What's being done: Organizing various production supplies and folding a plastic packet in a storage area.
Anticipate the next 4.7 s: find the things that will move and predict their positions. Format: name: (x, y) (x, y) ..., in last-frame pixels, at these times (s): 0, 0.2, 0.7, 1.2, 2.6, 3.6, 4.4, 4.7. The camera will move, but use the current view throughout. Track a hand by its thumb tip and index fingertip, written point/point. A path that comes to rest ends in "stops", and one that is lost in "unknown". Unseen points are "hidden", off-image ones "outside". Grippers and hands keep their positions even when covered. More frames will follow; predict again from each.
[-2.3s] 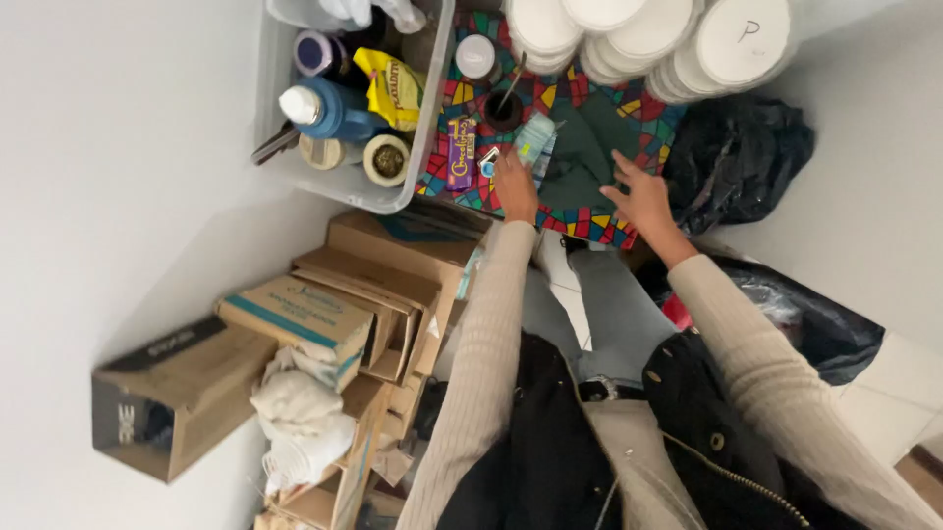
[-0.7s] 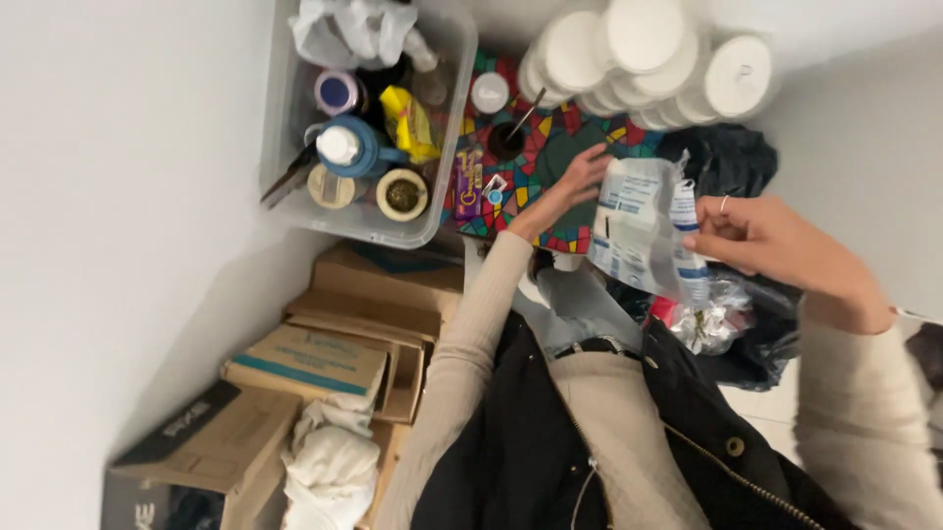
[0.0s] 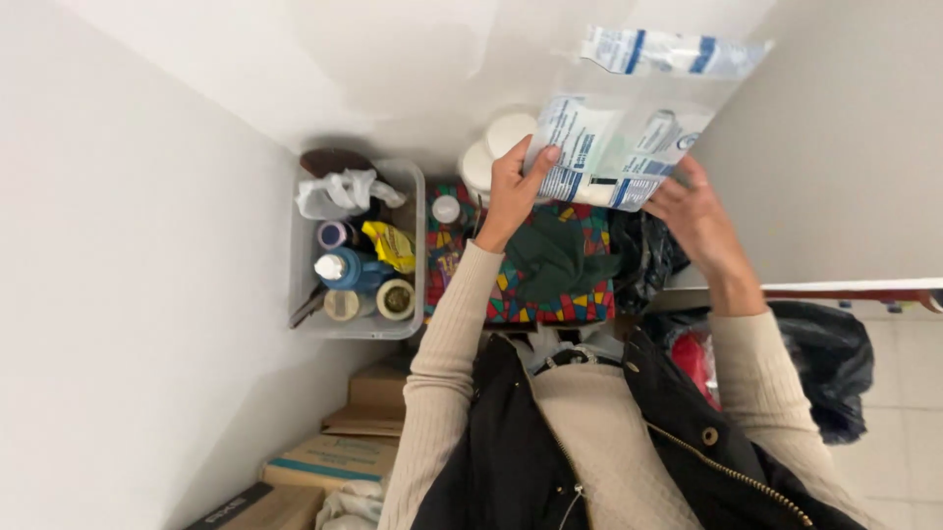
white and blue plastic sugar packet: (631, 125) (607, 97) (551, 119) (561, 165) (558, 303) (564, 330) (558, 286) (547, 271)
left hand: (557, 151)/(561, 153) (536, 135)/(530, 116) (476, 134)/(446, 100) (501, 161)/(480, 116) (522, 270)/(527, 284) (528, 320)/(539, 327) (535, 307)/(534, 290) (531, 288)/(526, 288)
right hand: (711, 183)/(683, 139) (634, 151)/(623, 144) (577, 201)/(582, 134) (615, 201)/(611, 162) (598, 257)/(583, 283) (595, 313)/(592, 323) (589, 284)/(592, 279) (577, 268)/(582, 267)

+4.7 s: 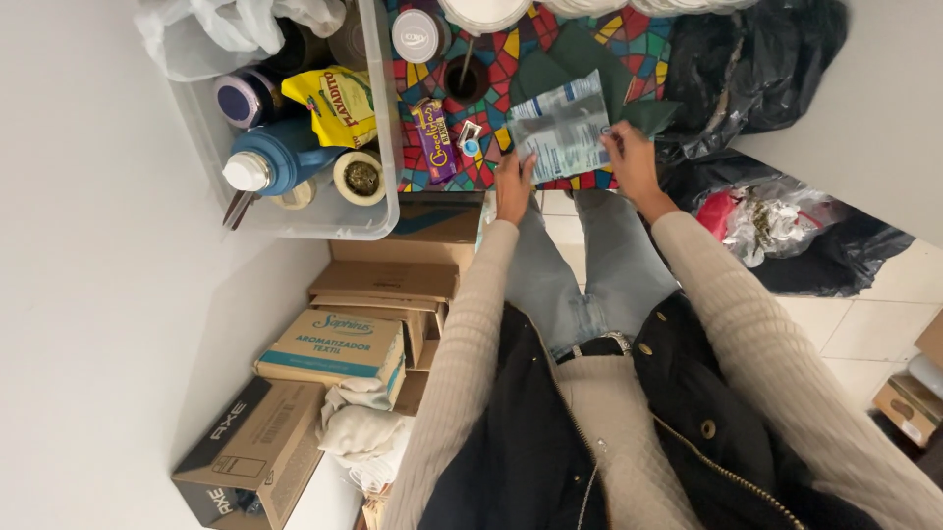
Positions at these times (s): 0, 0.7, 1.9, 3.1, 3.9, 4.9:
white and blue plastic sugar packet: (561, 132) (547, 139) (538, 152) (531, 139) (548, 196) (581, 192)
left hand: (535, 156)/(528, 151) (510, 169)/(508, 161) (509, 166)/(497, 180) (487, 155)/(497, 168) (481, 162)/(468, 159) (560, 188)/(550, 177)
right hand: (603, 136)/(611, 134) (597, 147)/(607, 149) (576, 149)/(587, 148) (579, 126)/(579, 130) (583, 220)/(574, 202) (604, 166)/(621, 173)

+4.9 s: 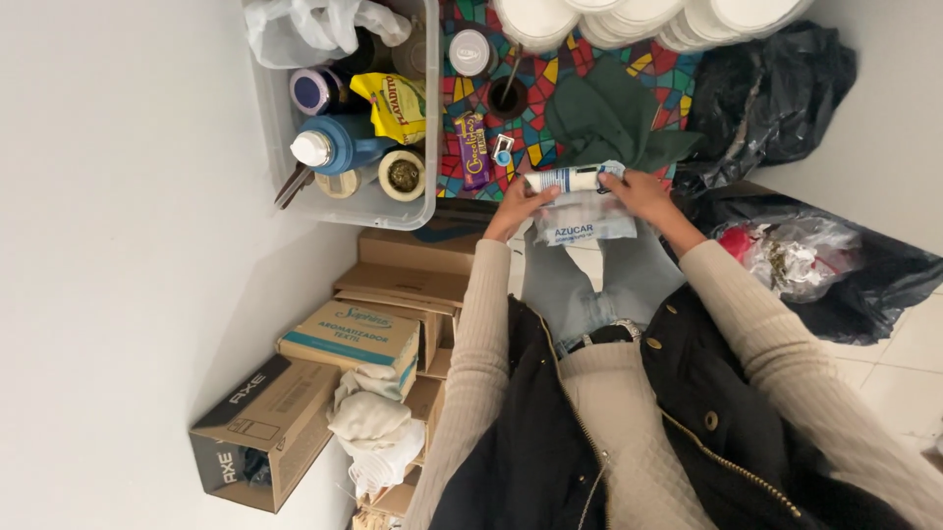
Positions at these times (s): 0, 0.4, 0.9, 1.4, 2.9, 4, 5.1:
white and blue plastic sugar packet: (578, 199) (573, 194) (557, 179) (554, 186) (555, 165) (538, 175) (556, 199)
left hand: (558, 189)/(550, 181) (550, 192)/(544, 178) (534, 183)/(518, 184) (560, 202)/(560, 198) (542, 169)/(542, 155) (494, 175)/(496, 166) (544, 203)/(546, 189)
right hand: (600, 177)/(616, 188) (597, 176)/(606, 186) (552, 171)/(543, 144) (550, 164)/(511, 170) (557, 181)/(555, 151) (566, 187)/(575, 134) (582, 220)/(563, 183)

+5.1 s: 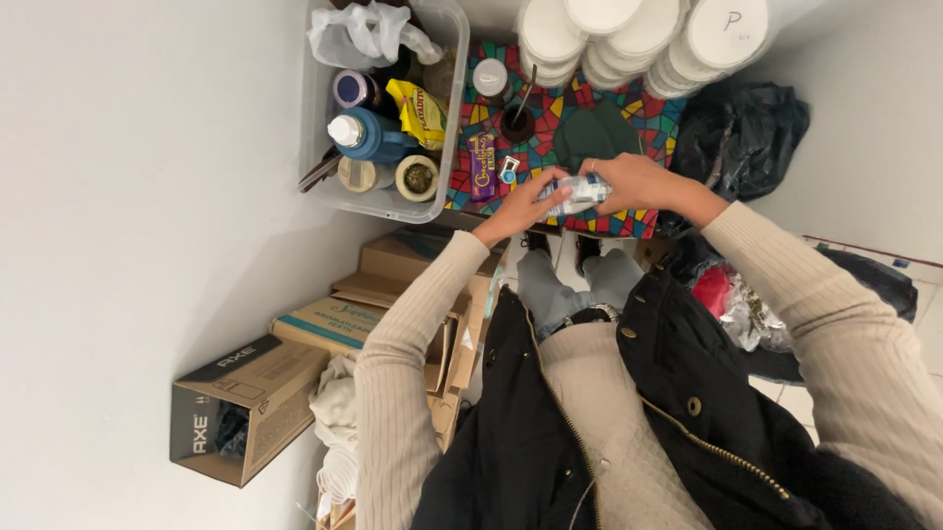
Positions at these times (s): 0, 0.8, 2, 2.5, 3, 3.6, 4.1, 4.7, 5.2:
white and blue plastic sugar packet: (578, 193) (575, 190) (593, 150) (567, 139) (576, 151) (586, 197) (583, 216) (571, 206) (576, 209)
left hand: (568, 192)/(568, 187) (579, 199)/(569, 185) (565, 170)/(571, 174) (523, 156)/(524, 164) (526, 165)/(522, 155) (556, 217)/(537, 222) (564, 237)/(552, 241) (570, 231)/(573, 219) (561, 218)/(554, 220)
right hand: (599, 213)/(584, 181) (585, 209)/(586, 175) (633, 151)/(660, 108) (617, 160)/(614, 138) (643, 128)/(649, 122) (628, 200)/(629, 198) (617, 217)/(623, 209) (596, 213)/(597, 199) (602, 206)/(607, 200)

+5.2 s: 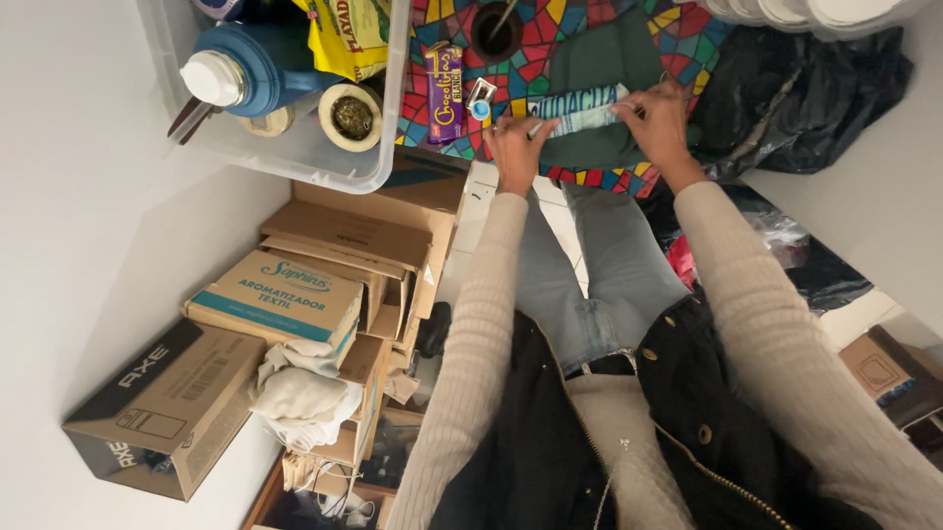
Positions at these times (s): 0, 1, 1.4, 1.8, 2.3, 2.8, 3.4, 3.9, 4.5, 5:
white and blue plastic sugar packet: (578, 112) (599, 91) (601, 107) (608, 117) (611, 138) (607, 149) (631, 204) (644, 164) (624, 197) (651, 184)
left hand: (557, 125)/(546, 125) (579, 99)/(578, 67) (589, 113)/(585, 90) (600, 118)/(607, 116) (599, 153)/(603, 135) (597, 164)/(604, 143) (621, 208)/(640, 178) (623, 175)/(631, 138) (623, 210)/(639, 186) (647, 213)/(671, 147)
right hand: (612, 110)/(621, 102) (617, 82)/(640, 81) (630, 83)/(630, 83) (646, 80)/(645, 66) (647, 184)/(689, 155) (677, 247)/(698, 235) (660, 237)/(661, 170) (622, 188)/(650, 134) (637, 180)/(688, 102) (650, 206)/(675, 163)

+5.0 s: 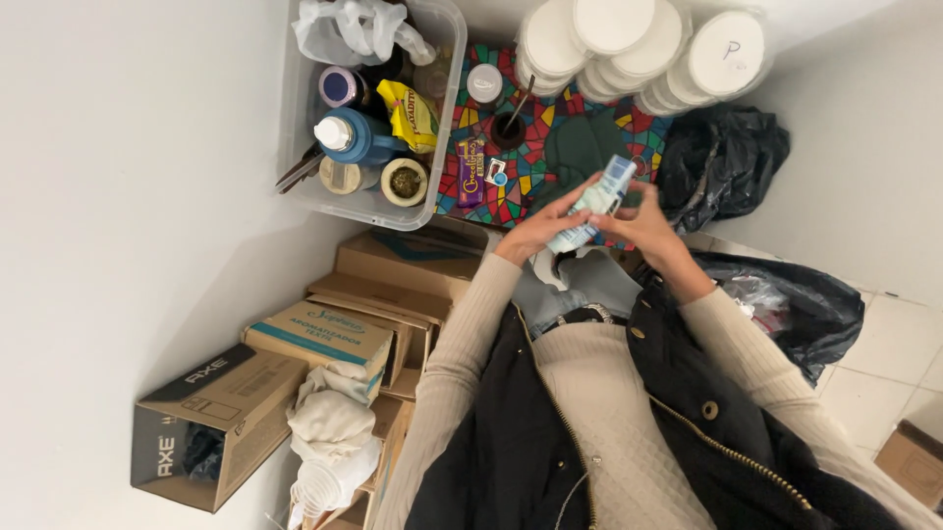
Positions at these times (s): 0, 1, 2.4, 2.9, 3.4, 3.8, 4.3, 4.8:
white and blue plastic sugar packet: (594, 203) (583, 207) (572, 227) (577, 200) (582, 205) (599, 201) (599, 190) (597, 210)
left hand: (592, 218)/(602, 177) (579, 207)/(584, 179) (573, 238)/(590, 194) (579, 204)/(579, 162) (588, 208)/(595, 165) (596, 207)/(590, 191) (605, 239)/(600, 196) (595, 194)/(603, 175)
right hand: (595, 217)/(612, 194) (601, 181)/(601, 143) (604, 138)/(568, 176) (612, 188)/(622, 160) (606, 152)/(583, 165) (634, 129)/(627, 145) (644, 125)/(604, 131) (617, 166)/(590, 167)

